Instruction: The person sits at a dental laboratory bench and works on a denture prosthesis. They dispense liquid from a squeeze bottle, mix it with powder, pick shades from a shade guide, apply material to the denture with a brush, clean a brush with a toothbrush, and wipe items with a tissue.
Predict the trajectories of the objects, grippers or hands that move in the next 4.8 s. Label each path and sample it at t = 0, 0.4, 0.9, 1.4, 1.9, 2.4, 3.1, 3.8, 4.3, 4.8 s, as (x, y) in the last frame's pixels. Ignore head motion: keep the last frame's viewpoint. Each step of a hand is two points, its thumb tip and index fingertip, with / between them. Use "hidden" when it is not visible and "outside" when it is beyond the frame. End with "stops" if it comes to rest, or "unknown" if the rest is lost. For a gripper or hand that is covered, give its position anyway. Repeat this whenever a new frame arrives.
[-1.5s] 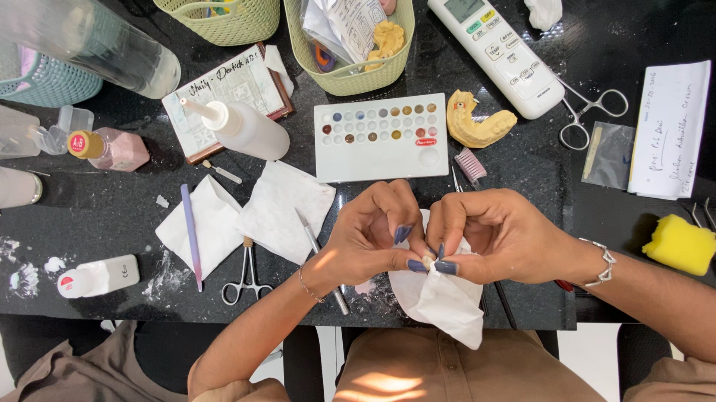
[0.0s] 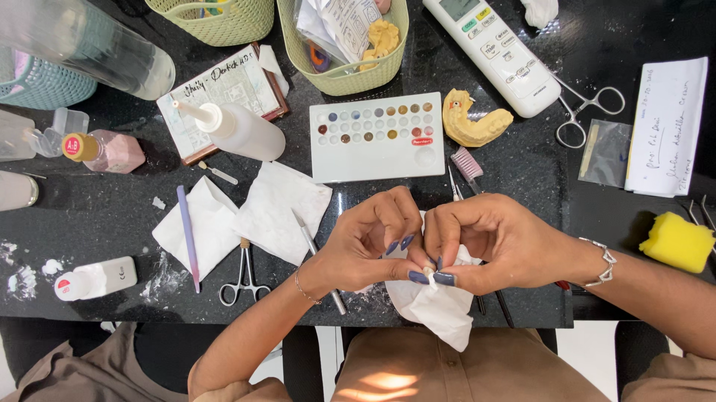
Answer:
white tissue wipe: (434, 305) (433, 307) (434, 307) (435, 309) (436, 310) (435, 308) (433, 302) (428, 287) (429, 289) (435, 292)
small ivory dental crown: (428, 271) (429, 276) (430, 273) (428, 279) (429, 283) (430, 278) (430, 272) (422, 260) (417, 252) (421, 258)
left hand: (418, 275)/(388, 246) (418, 282)/(387, 246) (419, 279)/(390, 245) (418, 282)/(387, 247) (418, 286)/(387, 250) (419, 282)/(390, 245) (421, 276)/(391, 239) (414, 260)/(381, 226) (409, 257)/(376, 220) (412, 262)/(379, 224)
right hand: (448, 283)/(455, 270) (449, 290)/(457, 275) (445, 287)/(456, 272) (449, 287)/(462, 273) (453, 289)/(463, 274) (452, 284)/(462, 270) (452, 280)/(460, 263) (451, 283)/(437, 262) (449, 264)/(434, 252) (453, 268)/(439, 254)

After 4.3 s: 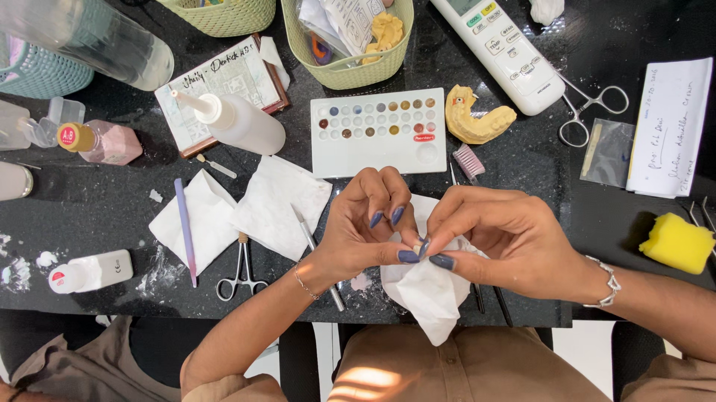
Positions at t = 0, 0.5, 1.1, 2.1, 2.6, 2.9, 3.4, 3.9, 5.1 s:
white tissue wipe: (428, 288) (434, 290) (446, 299) (443, 315) (446, 310) (442, 307) (443, 307) (443, 307) (649, 12)
left hand: (409, 255)/(376, 217) (412, 260)/(379, 221) (415, 266)/(383, 229) (413, 288)/(376, 254) (419, 287)/(382, 250) (420, 286)/(383, 248) (421, 282)/(384, 244) (422, 282)/(385, 246) (336, 180)/(324, 167)
right hand: (449, 263)/(434, 251) (453, 267)/(439, 253) (448, 270)/(445, 258) (447, 287)/(429, 280) (454, 288)/(444, 277) (450, 288)/(448, 275) (455, 282)/(447, 272) (454, 282)/(452, 270) (638, 49)/(658, 20)

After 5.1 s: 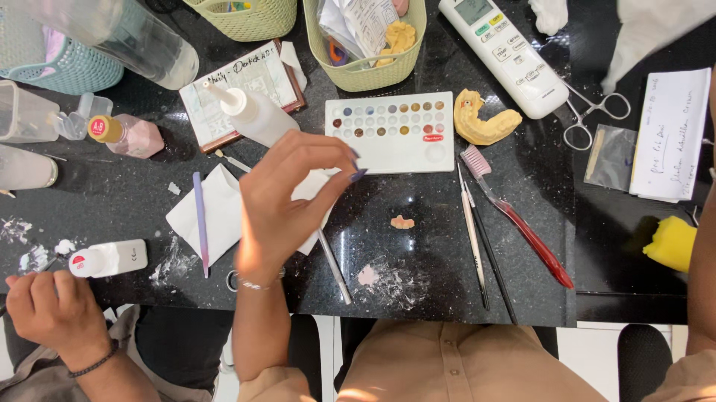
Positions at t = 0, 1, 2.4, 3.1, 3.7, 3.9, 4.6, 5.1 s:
white tissue wipe: (649, 28) (633, 20) stops
left hand: (348, 178)/(338, 164) (323, 201)/(322, 172) (254, 141)/(159, 168) (277, 138)/(166, 120) (294, 158)/(270, 155) (273, 169)/(287, 164) (331, 201)/(320, 187) (320, 199)/(321, 187)
right hand: (639, 61)/(657, 35) (544, 151)/(537, 114) (492, 278)/(520, 246) (471, 318)/(480, 281) (469, 318)/(463, 271) (470, 316)/(463, 271) stops

